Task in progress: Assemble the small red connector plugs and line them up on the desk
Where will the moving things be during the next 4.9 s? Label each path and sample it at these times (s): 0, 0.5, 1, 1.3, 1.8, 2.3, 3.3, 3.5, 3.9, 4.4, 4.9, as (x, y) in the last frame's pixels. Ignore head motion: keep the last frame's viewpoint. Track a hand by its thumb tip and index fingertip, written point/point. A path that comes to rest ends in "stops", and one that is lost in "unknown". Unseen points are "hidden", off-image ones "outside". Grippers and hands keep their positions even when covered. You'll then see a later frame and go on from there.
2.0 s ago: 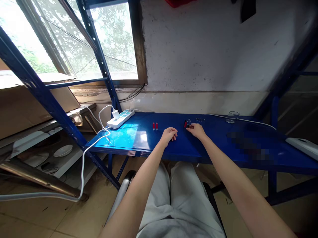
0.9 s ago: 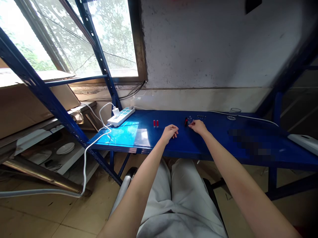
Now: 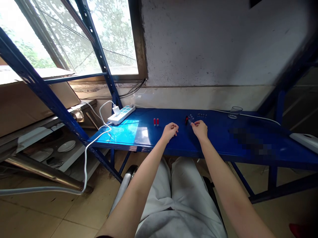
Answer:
red connector plug sleeve: (158, 122) (158, 122) (158, 122) (158, 122) (163, 121) (178, 124) (175, 124) (175, 124) (174, 124) (169, 123) (172, 124)
metal connector pin: hidden hidden hidden hidden hidden hidden hidden hidden (178, 126) (178, 123) (191, 122)
left hand: (178, 127)/(178, 128) (159, 111)/(161, 108) (156, 120)/(157, 115) (157, 122)/(157, 119) (164, 119)/(163, 120) (176, 123)/(177, 122) (172, 122)/(173, 126) (172, 121)/(173, 126) (177, 125)/(176, 125) (172, 123)/(172, 124) (174, 125)/(174, 126)
right hand: (192, 123)/(194, 124) (187, 123)/(187, 126) (186, 124)/(186, 127) (186, 124)/(186, 127) (186, 124)/(186, 127) (183, 124)/(182, 128) (181, 126)/(180, 126) (181, 126)/(178, 123) (180, 128)/(177, 125) (183, 126)/(181, 125) (191, 125)/(191, 126)

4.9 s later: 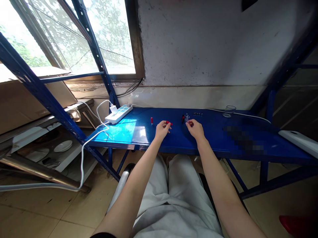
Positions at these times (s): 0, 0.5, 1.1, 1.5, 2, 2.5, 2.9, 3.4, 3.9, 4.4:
red connector plug sleeve: (169, 123) (169, 123) (179, 123) (182, 121) stops
red connector plug sleeve: (152, 120) (152, 120) (152, 120) (152, 120) (152, 120) (152, 120) (155, 120) (159, 121) (162, 121) (166, 122)
left hand: (171, 123)/(170, 124) (171, 123)/(171, 125) (181, 125)/(180, 125) (183, 123)/(181, 123) (184, 125)/(181, 125) (175, 118)/(173, 117) (157, 116)/(155, 117) (153, 119)/(152, 120) (158, 118)/(163, 120) (163, 119)/(167, 122)
right hand: (187, 124)/(187, 124) (188, 125)/(189, 127) (188, 125)/(188, 127) (187, 125)/(188, 126) (188, 125)/(188, 126) (188, 124)/(189, 124) (194, 122)/(192, 120) (194, 121)/(191, 121) (168, 119)/(168, 122) (169, 121)/(170, 127)

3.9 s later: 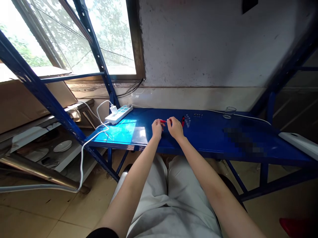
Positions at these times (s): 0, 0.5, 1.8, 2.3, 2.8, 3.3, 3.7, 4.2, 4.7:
red connector plug sleeve: (162, 122) (166, 123) (164, 123) (162, 121) (158, 120) (160, 120) (166, 123) (184, 124) (184, 125)
metal connector pin: hidden hidden hidden (166, 123) (165, 122) (169, 119) (179, 119) (190, 125) (189, 126)
left hand: (158, 118)/(163, 121) (163, 120)/(167, 123) (160, 119)/(162, 125) (164, 119)/(166, 122) (162, 119)/(163, 121) (163, 119)/(163, 122) (171, 123)/(169, 125) (190, 127)/(184, 129) (187, 129)/(184, 130)
right hand: (168, 120)/(168, 122) (169, 122)/(170, 128) (167, 124)/(167, 125) (168, 123)/(167, 122) (169, 123)/(167, 122) (170, 122)/(169, 122) (178, 123)/(178, 123) (189, 128)/(191, 130) (189, 128)/(190, 130)

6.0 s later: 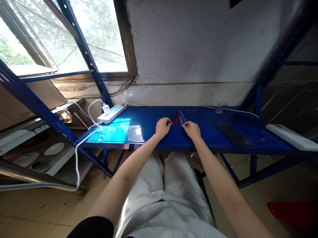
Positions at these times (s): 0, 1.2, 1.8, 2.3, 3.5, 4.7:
red connector plug sleeve: (171, 123) (156, 118) (156, 117) (155, 118) (155, 119) (159, 119)
metal connector pin: (182, 123) (159, 120) (159, 123) (159, 121) (159, 122) (162, 122)
left hand: (171, 123)/(171, 123) (153, 118)/(153, 118) (156, 119)/(157, 114) (154, 118)/(152, 118) (151, 119)/(152, 119) (162, 120)/(161, 122)
right hand: (183, 124)/(184, 126) (161, 124)/(162, 124) (161, 125)/(161, 124) (161, 125)/(161, 125) (161, 125)/(162, 125) (163, 121)/(163, 124)

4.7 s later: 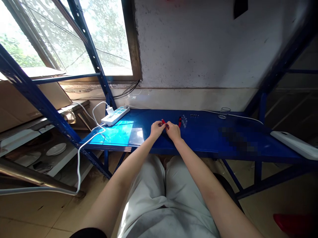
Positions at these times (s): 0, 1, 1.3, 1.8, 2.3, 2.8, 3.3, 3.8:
red connector plug sleeve: (163, 122) (148, 119) stops
metal connector pin: (165, 125) hidden hidden hidden (149, 123) stops
left hand: (165, 124)/(164, 126) (149, 123)/(148, 124) (150, 124)/(148, 124) (151, 123)/(148, 125) (178, 129)/(181, 122) (179, 127)/(181, 124) (175, 125)/(175, 124) (176, 125)/(176, 125)
right hand: (166, 125)/(166, 127) (166, 125)/(164, 125) (166, 125)/(164, 126) (174, 119)/(173, 118) (192, 124)/(192, 122) (188, 128)/(187, 128) (184, 127)/(186, 128) (184, 127)/(185, 128)

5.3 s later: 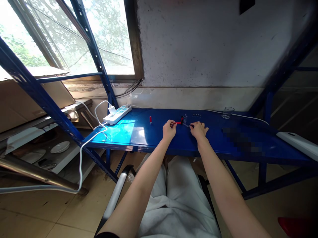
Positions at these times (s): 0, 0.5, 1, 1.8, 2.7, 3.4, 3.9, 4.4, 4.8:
red connector plug sleeve: (178, 123) (179, 123) (179, 124) (180, 122) (173, 121) (171, 122) stops
metal connector pin: (188, 126) (190, 121) (185, 123) (186, 121) (178, 122) (192, 119) (188, 125) stops
left hand: (176, 124)/(176, 123) (176, 124)/(176, 124) (176, 124)/(176, 124) (177, 122)/(176, 123) (172, 122)/(170, 121) (170, 122)/(168, 123) stops
right hand: (191, 126)/(190, 126) (191, 119)/(192, 119) (188, 120)/(189, 122) (189, 120)/(190, 121) (182, 124)/(182, 123) (193, 124)/(195, 125) (189, 124)/(191, 125) (190, 126)/(192, 125) (186, 126)/(187, 127)

